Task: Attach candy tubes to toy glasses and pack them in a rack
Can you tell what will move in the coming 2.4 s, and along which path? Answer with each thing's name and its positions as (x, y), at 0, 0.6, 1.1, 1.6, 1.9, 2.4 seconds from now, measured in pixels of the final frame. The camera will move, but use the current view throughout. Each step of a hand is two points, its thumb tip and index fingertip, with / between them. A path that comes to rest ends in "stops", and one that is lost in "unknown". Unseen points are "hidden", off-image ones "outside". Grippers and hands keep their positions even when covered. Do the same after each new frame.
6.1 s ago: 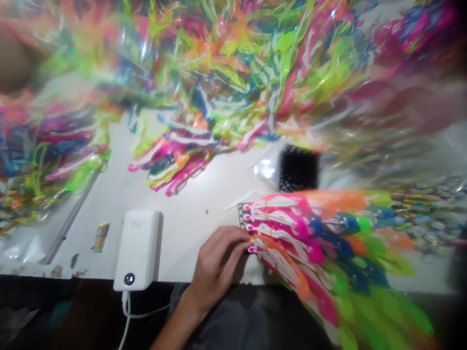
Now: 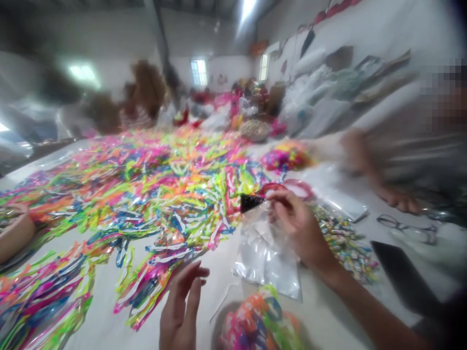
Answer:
clear plastic bag: (266, 248) (257, 269) (211, 265) (212, 253) (191, 272) (207, 296)
left hand: (200, 278)/(199, 263) (167, 271)/(162, 248) (107, 286)/(113, 283) (170, 273)/(170, 259) (206, 277)/(212, 278) (209, 278)/(204, 290)
right hand: (271, 205)/(265, 203) (235, 225)/(225, 211) (262, 212)/(253, 205) (231, 208)/(235, 218) (211, 267)/(227, 264) (241, 251)/(228, 242)

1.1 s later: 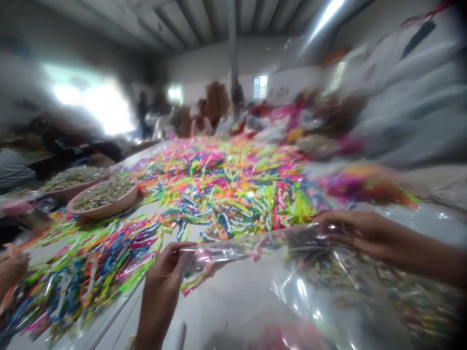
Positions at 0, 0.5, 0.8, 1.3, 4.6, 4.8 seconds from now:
black rack filled with colorful toy glasses: (288, 338) (288, 338) (288, 338) (288, 338) outside outside
clear plastic bag: (266, 267) (264, 258) (240, 267) (249, 296) (260, 347) (256, 346)
left hand: (192, 248)/(192, 248) (231, 258)/(230, 247) (253, 277)/(258, 282) (256, 280)/(249, 289) outside outside/(241, 347)
right hand: (328, 237)/(315, 227) (288, 222)/(288, 234) (262, 270)/(275, 276) (289, 271)/(275, 255) outside outside

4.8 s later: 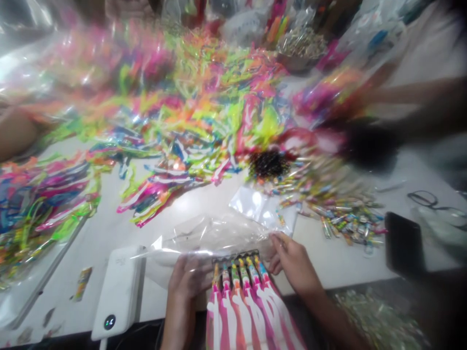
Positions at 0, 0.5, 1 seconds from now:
black rack filled with colorful toy glasses: (247, 309) (246, 313) (251, 325)
clear plastic bag: (212, 248) (211, 261) (217, 263)
left hand: (202, 256)/(198, 252) (208, 290)/(202, 282) (209, 280)/(208, 284)
right hand: (271, 235)/(265, 238) (273, 261)/(263, 252) (268, 259)/(260, 257)

